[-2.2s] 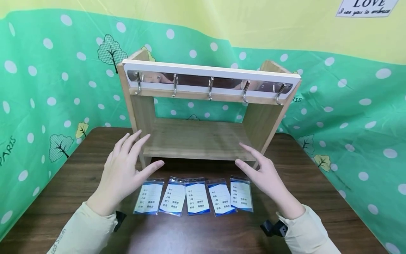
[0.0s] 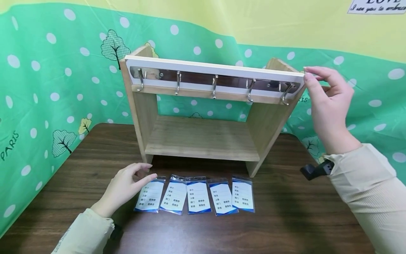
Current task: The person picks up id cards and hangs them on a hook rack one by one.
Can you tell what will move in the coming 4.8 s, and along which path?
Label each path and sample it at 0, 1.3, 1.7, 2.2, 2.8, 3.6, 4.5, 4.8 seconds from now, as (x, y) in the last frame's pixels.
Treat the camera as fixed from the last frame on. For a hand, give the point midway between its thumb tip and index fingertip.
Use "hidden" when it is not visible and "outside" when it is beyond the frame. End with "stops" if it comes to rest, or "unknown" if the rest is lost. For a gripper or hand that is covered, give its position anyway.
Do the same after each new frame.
blue and white ID card in clear sleeve: (150, 195) (150, 195) (152, 194) (151, 194) (151, 196) (149, 194) (146, 183) (146, 179)
left hand: (159, 172) (154, 180) (155, 183) (155, 185) (154, 188) (149, 184) (148, 166) (151, 163)

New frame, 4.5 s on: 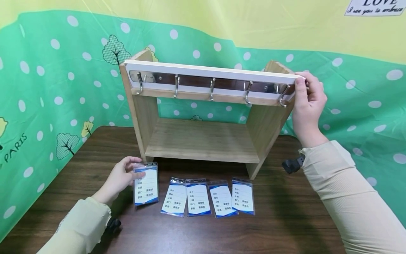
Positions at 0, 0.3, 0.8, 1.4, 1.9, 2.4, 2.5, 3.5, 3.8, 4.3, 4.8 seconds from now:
blue and white ID card in clear sleeve: (146, 184) (146, 180) (148, 175) (149, 157) (143, 143) (140, 133) (140, 131) (139, 115) stops
left hand: (149, 168) (151, 165) (155, 157) (155, 141) (149, 125) (144, 113) (143, 111) (141, 91) stops

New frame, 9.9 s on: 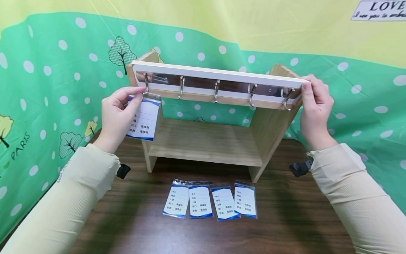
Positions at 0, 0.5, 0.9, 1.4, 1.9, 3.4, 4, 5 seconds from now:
left hand: (147, 90) (141, 87) (146, 91) (152, 92) (153, 91) (171, 152) (177, 165) (180, 173)

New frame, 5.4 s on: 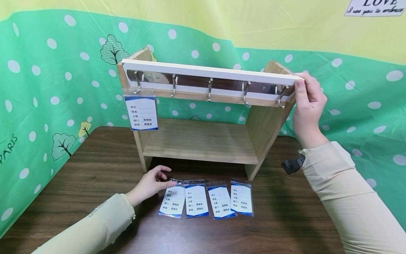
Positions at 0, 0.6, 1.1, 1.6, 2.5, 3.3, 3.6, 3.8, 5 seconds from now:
blue and white ID card in clear sleeve: (173, 199) (173, 199) (172, 200) (171, 196) (170, 182) (177, 162) (176, 146) (174, 140) (171, 121)
blue and white ID card in clear sleeve: (196, 199) (196, 199) (196, 199) (196, 200) (198, 224) stops
left hand: (178, 178) (179, 186) (177, 191) (174, 188) (174, 173) (184, 145) (182, 129) (179, 123) (175, 93)

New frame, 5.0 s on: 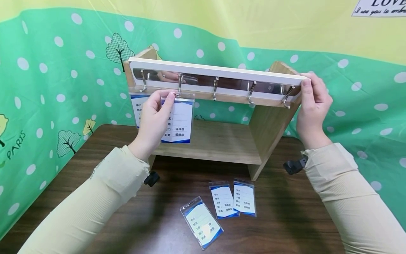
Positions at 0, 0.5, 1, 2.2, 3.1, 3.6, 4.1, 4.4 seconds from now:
left hand: (181, 92) (182, 92) (182, 90) (180, 105) (184, 128) (186, 139) (190, 149) (191, 152)

